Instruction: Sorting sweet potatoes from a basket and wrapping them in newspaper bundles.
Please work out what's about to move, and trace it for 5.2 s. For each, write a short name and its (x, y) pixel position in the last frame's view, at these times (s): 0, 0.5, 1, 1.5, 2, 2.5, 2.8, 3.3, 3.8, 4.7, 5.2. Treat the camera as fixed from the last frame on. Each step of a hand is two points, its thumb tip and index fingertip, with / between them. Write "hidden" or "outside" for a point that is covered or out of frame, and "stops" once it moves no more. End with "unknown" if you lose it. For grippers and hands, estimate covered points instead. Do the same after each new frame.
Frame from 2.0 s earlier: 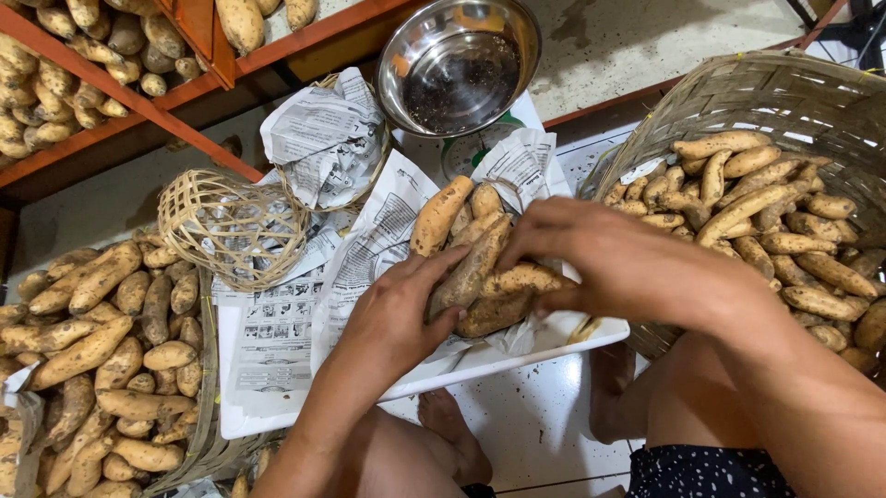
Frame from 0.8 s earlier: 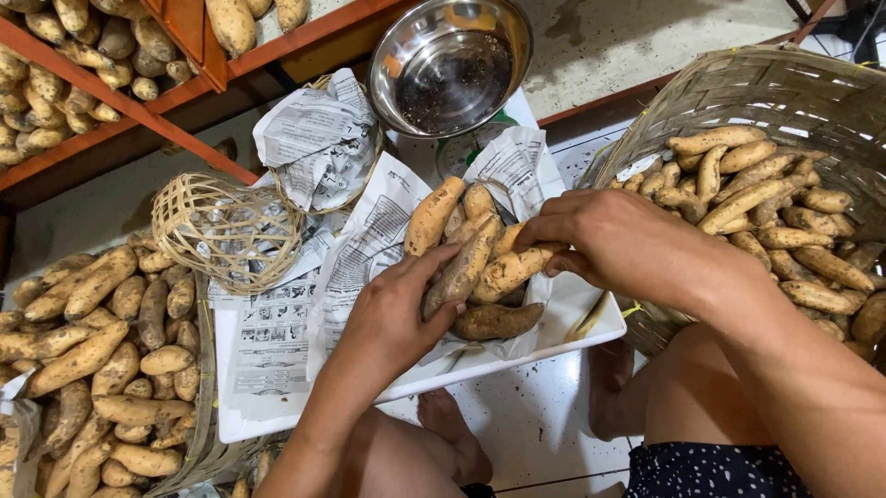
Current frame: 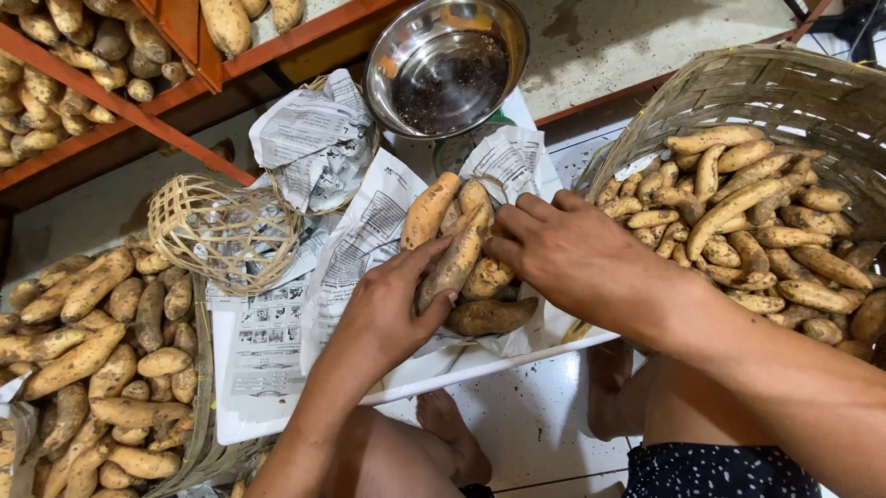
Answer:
speckled yellow sweet potato: (490, 275) (487, 279) (491, 279) (511, 271) (524, 216) (540, 232) (507, 259) (511, 274) (510, 280) (522, 261) (603, 222)
left hand: (449, 299)/(451, 235) (448, 297)/(450, 226) (500, 337)/(494, 301) (489, 339)/(489, 298) (480, 329)/(482, 302) (470, 327)/(482, 294) (489, 330)/(492, 289) (494, 343)/(496, 305) (495, 349)/(497, 300) (446, 302)/(464, 285) (456, 300)/(460, 282)
right hand: (554, 262)/(495, 247) (531, 266)/(487, 258) (530, 277)/(498, 261) (575, 295)/(509, 255) (547, 277)/(547, 213) (511, 271)/(563, 180) (501, 288)/(506, 241) (513, 303)/(521, 268) (526, 303)/(492, 270) (552, 275)/(523, 239) (608, 247)/(559, 146)

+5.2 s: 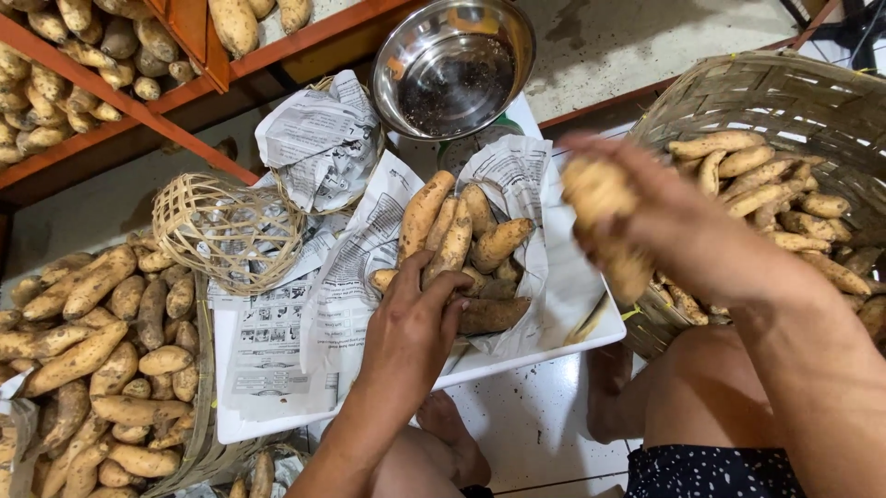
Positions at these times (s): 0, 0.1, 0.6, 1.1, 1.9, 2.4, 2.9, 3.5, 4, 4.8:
speckled yellow sweet potato: (606, 225) (555, 239) (477, 284) (486, 279) (489, 284) (496, 277) (500, 284) (512, 252) stops
newspaper sheet holding sweet potatoes: (436, 264) (436, 264) (436, 264) (436, 264) (436, 264) (447, 265) (449, 266) (439, 267) (447, 262) (471, 255)
left hand: (461, 302)/(465, 284) (463, 300)/(468, 283) (458, 306)/(457, 277) (450, 301)/(458, 261) (451, 291)/(451, 229) (437, 265)/(413, 217) (440, 266)/(413, 216) (460, 393)/(448, 411) (393, 322)/(400, 323) (361, 219)/(360, 221)
right hand: (612, 250)/(565, 151) (577, 292)/(515, 204) (486, 308)/(473, 274) (544, 269)/(491, 273) (538, 277)/(496, 278) (534, 275)/(507, 258) (538, 277)/(516, 273) (564, 411)/(540, 386) (506, 387)/(499, 333) (522, 335)/(517, 306)

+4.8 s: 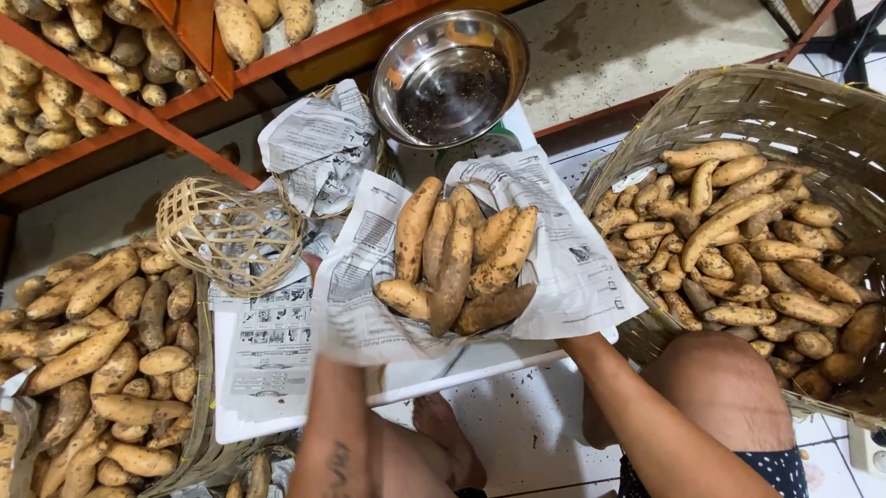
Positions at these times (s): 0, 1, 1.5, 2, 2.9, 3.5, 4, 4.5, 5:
left hand: (357, 227)/(356, 229) (364, 191)/(364, 201) (384, 212)/(374, 211) (384, 205)/(374, 216) (388, 200)/(383, 209) (390, 199)/(385, 207) (404, 209)/(403, 212) (324, 253)/(348, 235) (414, 284)/(393, 243)
right hand: (517, 342)/(512, 314) (546, 403)/(531, 382) (552, 437)/(527, 413) (423, 230)/(405, 219) (414, 237)/(414, 207) (425, 223)/(424, 202) (434, 226)/(430, 184) (444, 204)/(431, 204) (448, 202)/(433, 203)

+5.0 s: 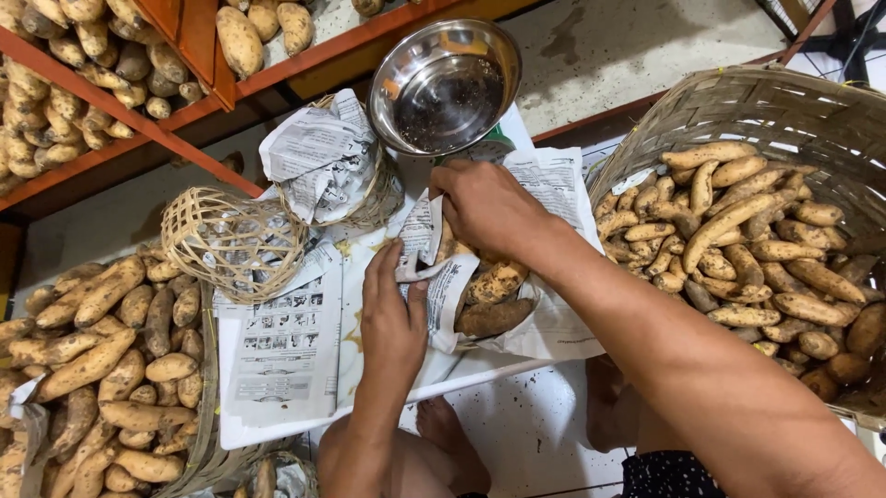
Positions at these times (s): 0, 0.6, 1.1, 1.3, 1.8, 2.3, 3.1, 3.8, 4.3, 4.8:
newspaper sheet holding sweet potatoes: (485, 268) (488, 268) (491, 265) (498, 268) (512, 262) (513, 255) (504, 268) (481, 267) stops
left hand: (420, 281)/(399, 241) (434, 266)/(409, 224) (432, 270)/(424, 220) (431, 270)/(423, 221) (427, 270)/(422, 221) (429, 271)/(423, 222) (429, 269)/(423, 221) (430, 272)/(422, 223) (441, 271)/(422, 221) (437, 269)/(420, 227)
right hand: (452, 200)/(438, 202) (439, 213)/(439, 211) (489, 363)/(483, 367) (571, 444)/(537, 427) (558, 336)/(564, 349) (525, 308)/(534, 302) (528, 355)/(539, 322) (473, 323)/(453, 274) (466, 336)/(437, 285) (497, 354)/(450, 309)

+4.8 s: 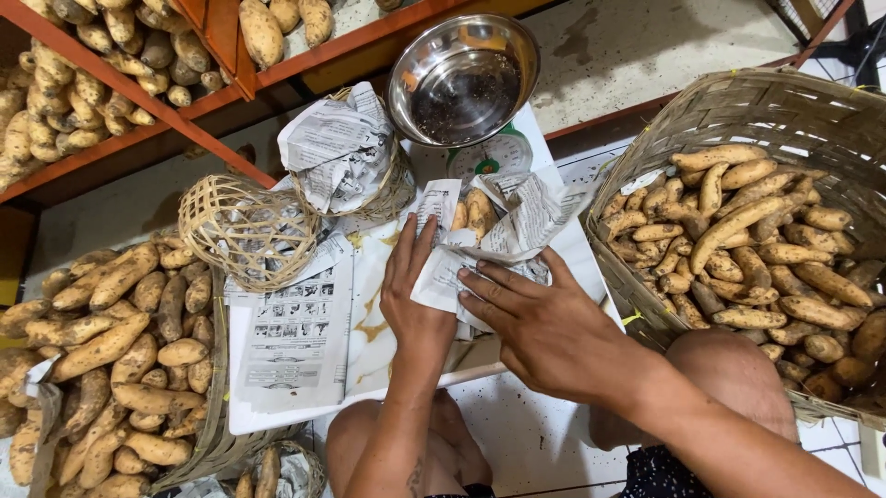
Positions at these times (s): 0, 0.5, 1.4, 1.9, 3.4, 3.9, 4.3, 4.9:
left hand: (448, 260)/(432, 219) (434, 251)/(423, 256) (455, 312)/(441, 267) (439, 302)/(440, 267) (449, 331)/(448, 281) (461, 333)/(446, 279) (462, 322)/(446, 274) (467, 325)/(441, 232)
right hand: (505, 343)/(460, 299) (499, 327)/(461, 318) (477, 307)/(453, 297) (449, 296)/(453, 305) (479, 328)/(480, 332) (482, 318)/(473, 320) (482, 316)/(460, 315) (545, 171)/(529, 157)

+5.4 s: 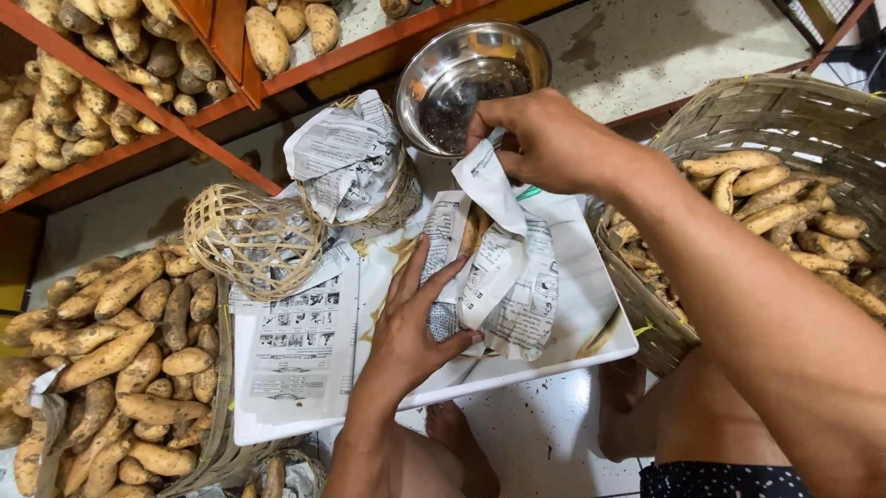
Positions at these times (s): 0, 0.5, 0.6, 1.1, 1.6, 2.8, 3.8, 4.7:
newspaper sheet holding sweet potatoes: (491, 268) (492, 270) (494, 268) (492, 273) (492, 277) (491, 280) (495, 287) (504, 296)
left hand: (474, 338)/(463, 259) (474, 337)/(465, 262) (474, 336)/(466, 261) (476, 338)/(465, 272) (478, 343)/(452, 252) (477, 347)/(478, 273) (483, 353)/(485, 275) (495, 362)/(500, 284)
right hand: (505, 161)/(469, 153) (530, 171)/(462, 174) (554, 181)/(458, 174) (458, 199)/(446, 186) (445, 212)/(443, 200) (470, 230)/(459, 216) (452, 228)/(461, 221) (473, 241)/(476, 230)

